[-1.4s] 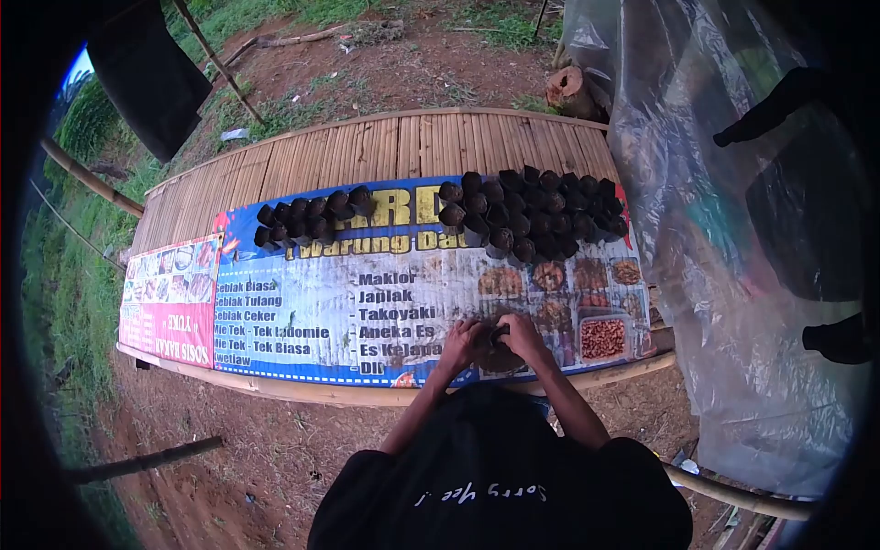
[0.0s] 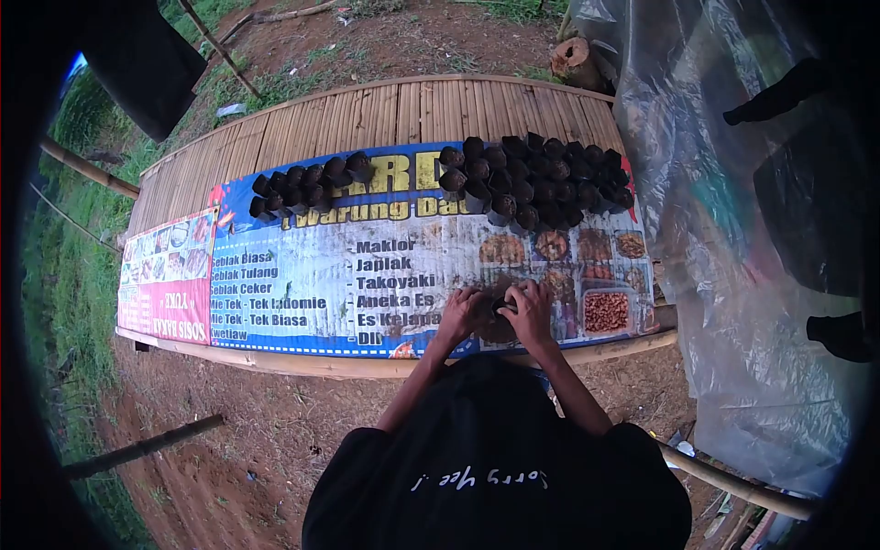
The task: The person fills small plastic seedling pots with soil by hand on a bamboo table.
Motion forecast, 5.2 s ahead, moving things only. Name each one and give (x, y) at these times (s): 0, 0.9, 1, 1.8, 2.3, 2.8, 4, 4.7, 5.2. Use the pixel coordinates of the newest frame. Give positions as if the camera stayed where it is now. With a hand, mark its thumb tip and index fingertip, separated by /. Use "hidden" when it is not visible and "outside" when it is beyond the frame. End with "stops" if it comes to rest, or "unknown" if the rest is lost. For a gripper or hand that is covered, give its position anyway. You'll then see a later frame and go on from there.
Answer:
right hand: (503, 309)/(511, 299) (502, 307)/(508, 297) (501, 306)/(507, 296) (500, 303)/(506, 294) (506, 297)/(503, 289) (516, 309)/(524, 299) (516, 306)/(526, 311) (516, 308)/(522, 309) (513, 309)/(516, 310)

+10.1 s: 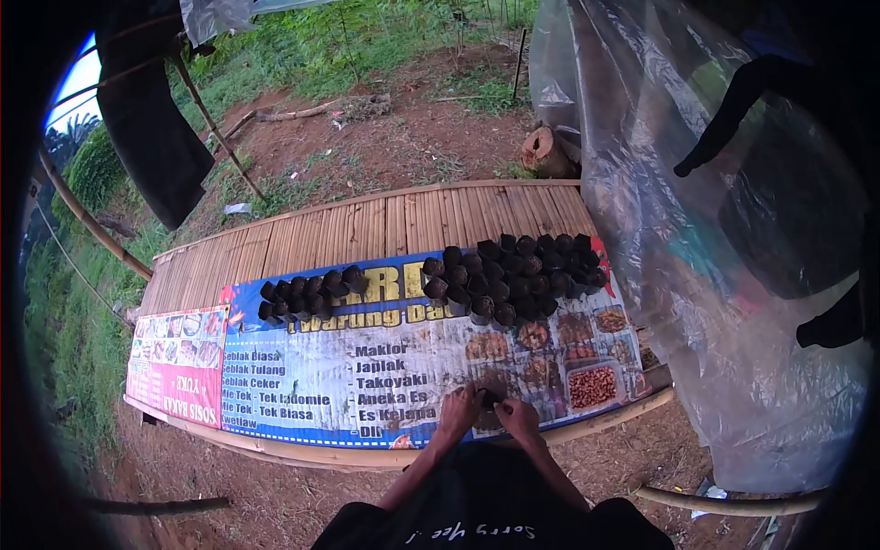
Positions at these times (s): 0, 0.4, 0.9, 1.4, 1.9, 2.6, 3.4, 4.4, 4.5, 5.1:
right hand: (496, 403)/(504, 407) (495, 393)/(507, 392) (497, 399)/(505, 398) (498, 397)/(511, 401) (502, 392)/(508, 393) (511, 391)/(518, 402) (495, 407)/(500, 416) (498, 395)/(507, 399) (498, 392)/(506, 394) (499, 403)/(504, 406)

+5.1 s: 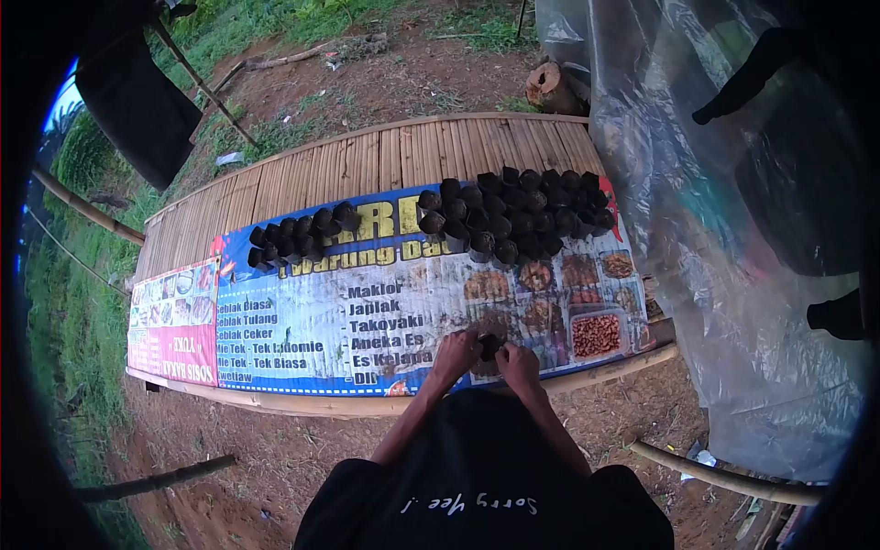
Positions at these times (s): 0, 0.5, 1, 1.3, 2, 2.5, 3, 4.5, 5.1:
left hand: (477, 344)/(472, 342) (480, 337)/(475, 336) (482, 332)/(479, 329) (487, 332)/(485, 329) (487, 341)/(477, 345) stops

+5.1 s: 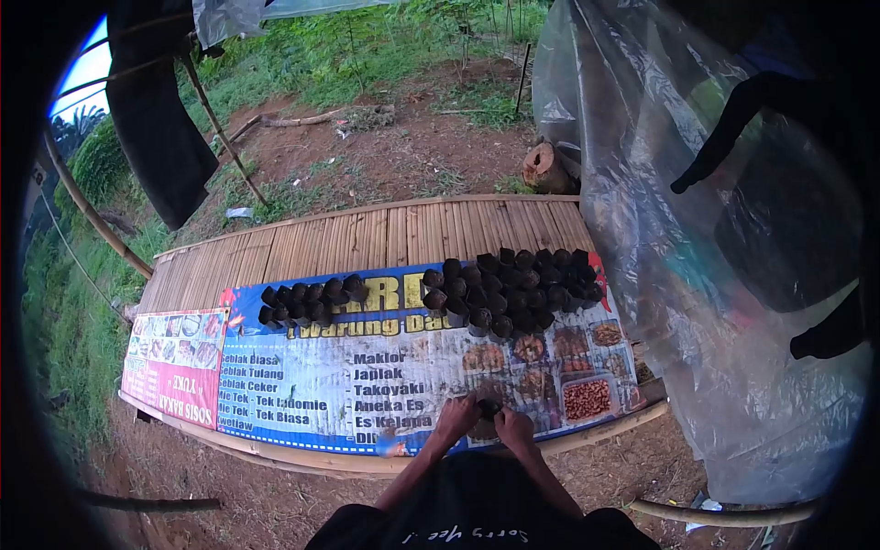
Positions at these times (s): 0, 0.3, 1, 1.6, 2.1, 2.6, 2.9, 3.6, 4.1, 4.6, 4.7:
left hand: (476, 407)/(472, 405) (480, 407)/(467, 407) (477, 406)/(473, 401) (477, 410)/(473, 405) (477, 408)/(469, 407) (478, 401)/(472, 402) (481, 411)/(473, 411) (487, 403)/(472, 409) (494, 411)/(480, 410) stops
right hand: (497, 412)/(502, 417) (497, 408)/(507, 409) (497, 410)/(504, 410) (492, 406)/(501, 406) (495, 406)/(504, 409) (496, 412)/(503, 413) (496, 407)/(507, 408) (501, 405)/(511, 402) (510, 398)/(520, 395) (503, 417)/(514, 407) (500, 413)/(512, 403)

